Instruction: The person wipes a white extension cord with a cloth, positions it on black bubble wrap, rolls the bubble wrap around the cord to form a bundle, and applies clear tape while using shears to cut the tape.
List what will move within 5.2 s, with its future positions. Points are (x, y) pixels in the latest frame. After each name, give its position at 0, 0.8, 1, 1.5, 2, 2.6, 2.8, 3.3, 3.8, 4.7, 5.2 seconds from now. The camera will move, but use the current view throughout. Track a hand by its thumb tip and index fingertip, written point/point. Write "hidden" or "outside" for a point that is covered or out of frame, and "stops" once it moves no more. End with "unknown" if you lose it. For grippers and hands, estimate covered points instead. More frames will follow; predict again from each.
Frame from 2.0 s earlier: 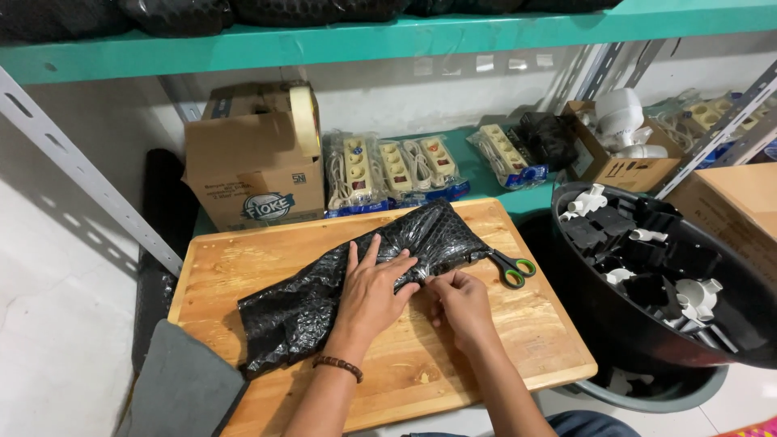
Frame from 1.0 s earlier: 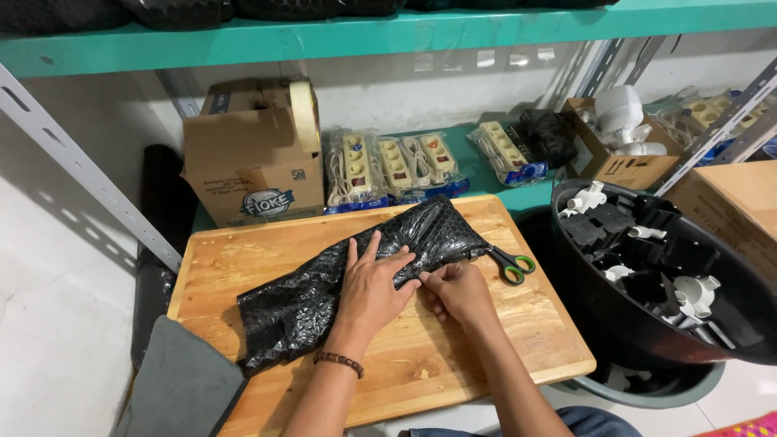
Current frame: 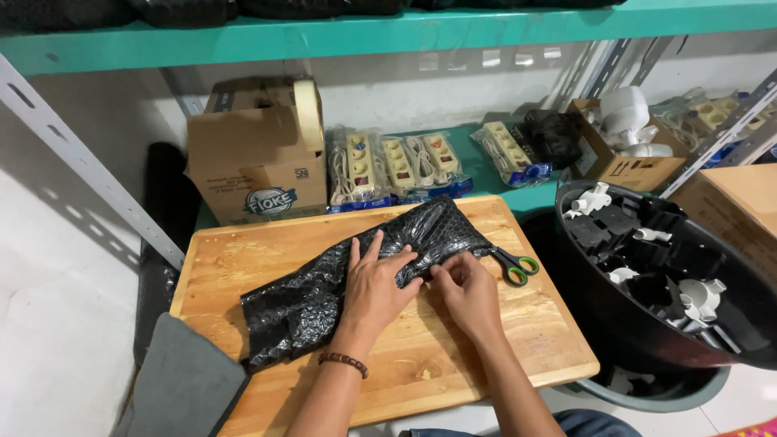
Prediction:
black bubble wrap bundle: (361, 279) (364, 279) (364, 279) (355, 276) (356, 243) (391, 249) (389, 252) (397, 266) (395, 299) (379, 289) (380, 290)
left hand: (419, 283)/(416, 254) (369, 260)/(352, 237) (360, 266)/(353, 249) (407, 318)/(398, 316) (383, 296)/(360, 274) (392, 279)/(355, 252) (386, 291)/(356, 264) (344, 317)/(353, 278) (358, 289)/(332, 270) (410, 354)/(398, 318) (412, 371)/(401, 331)
right hand: (434, 271)/(439, 273) (431, 268)/(424, 252) (437, 259)/(434, 246) (456, 244)/(470, 226) (435, 229)/(445, 219) (410, 301)/(432, 256) (387, 344)/(382, 300) (388, 247)/(383, 221) (382, 264)/(403, 245) (425, 340)/(408, 315) (415, 362)/(397, 327)

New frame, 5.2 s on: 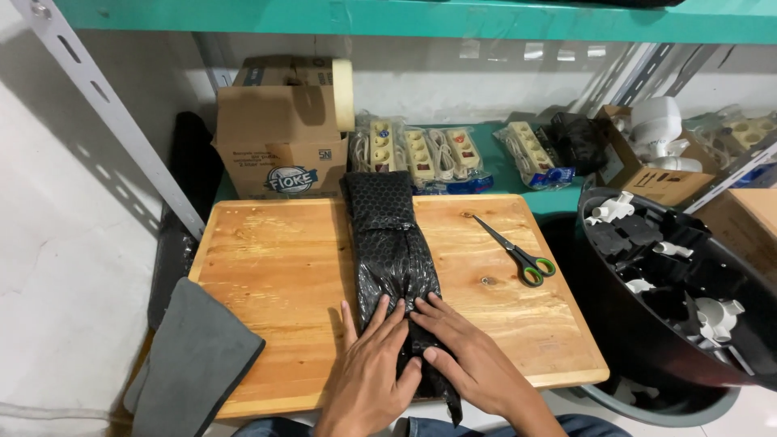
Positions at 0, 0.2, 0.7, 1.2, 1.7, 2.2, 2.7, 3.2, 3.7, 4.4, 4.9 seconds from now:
black bubble wrap bundle: (396, 277) (396, 279) (397, 279) (397, 281) (393, 280) (394, 280) (395, 282) (394, 274) (396, 259) stops
left hand: (420, 359)/(412, 320) (405, 339)/(408, 328) (379, 342)/(410, 328) (387, 353)/(410, 340) (386, 355)/(408, 343) (389, 356)/(406, 344) (390, 354)/(408, 340) (373, 346)/(395, 318) (358, 345)/(374, 297) (391, 297)/(393, 297) (385, 266)/(371, 292)
right hand: (425, 350)/(408, 315) (417, 359)/(411, 319) (433, 346)/(411, 340) (425, 327)/(439, 298) (423, 308)/(439, 307) (422, 334)/(423, 309) (454, 376)/(416, 342) (436, 350)/(419, 343) (437, 309)/(420, 296) (437, 283)/(418, 273) (430, 256)/(427, 271)

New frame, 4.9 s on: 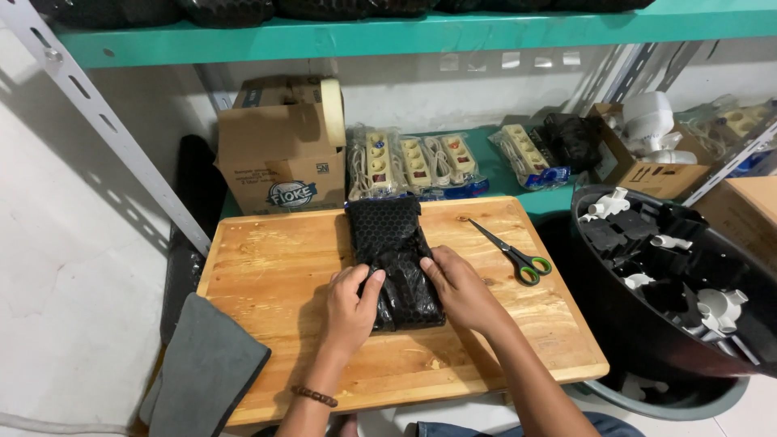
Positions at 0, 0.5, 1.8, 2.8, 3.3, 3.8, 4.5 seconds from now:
black bubble wrap bundle: (393, 263) (392, 263) (393, 261) (386, 253) (383, 243) stops
left hand: (381, 272)/(369, 297) (373, 255)/(368, 279) (374, 251)/(368, 265) (412, 269)/(364, 254) (373, 261)/(351, 230) (398, 259)/(357, 233) (392, 273)/(358, 232)
right hand: (423, 259)/(421, 274) (415, 248)/(423, 268) (411, 248)/(411, 261) (404, 247)/(425, 246) (386, 250)/(438, 244) (428, 248)/(441, 251) (392, 246)/(395, 252)

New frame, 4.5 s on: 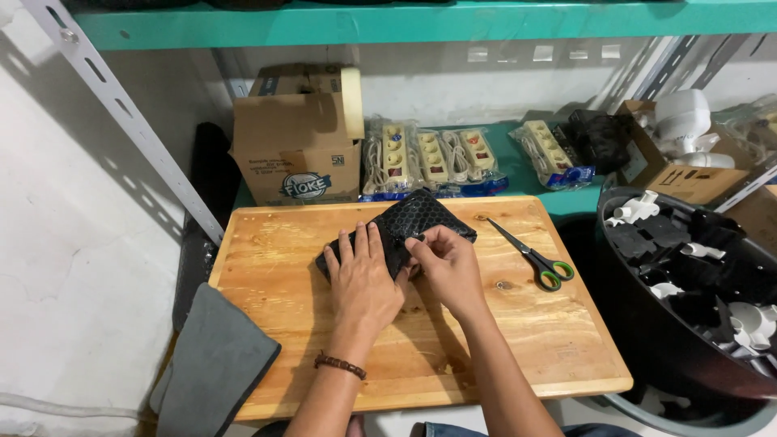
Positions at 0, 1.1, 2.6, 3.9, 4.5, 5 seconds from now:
black and green scissors: (534, 257) (530, 255) (428, 289) (415, 279) (414, 274) (412, 270)
right hand: (408, 244)/(411, 250) (539, 277)/(542, 263) (440, 322)/(440, 309) (417, 304)/(425, 297) (414, 298)/(423, 291) (412, 294)/(421, 286)

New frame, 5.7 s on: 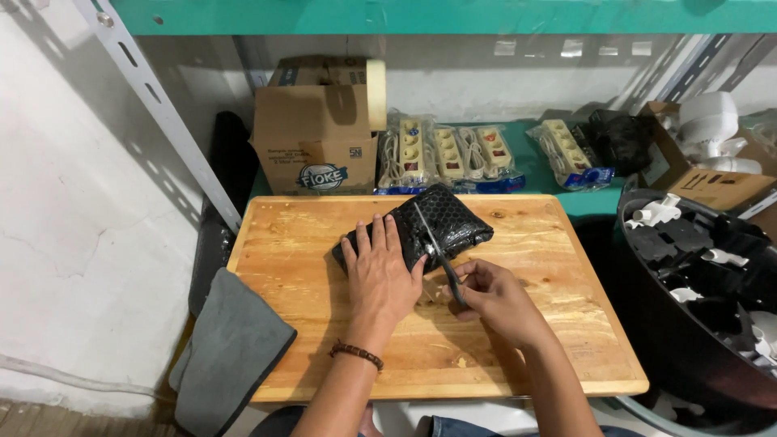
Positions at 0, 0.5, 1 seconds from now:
black and green scissors: (444, 261) (520, 248) (529, 257)
right hand: (444, 286)/(450, 280) (517, 266)/(524, 258) (545, 291)/(556, 283)

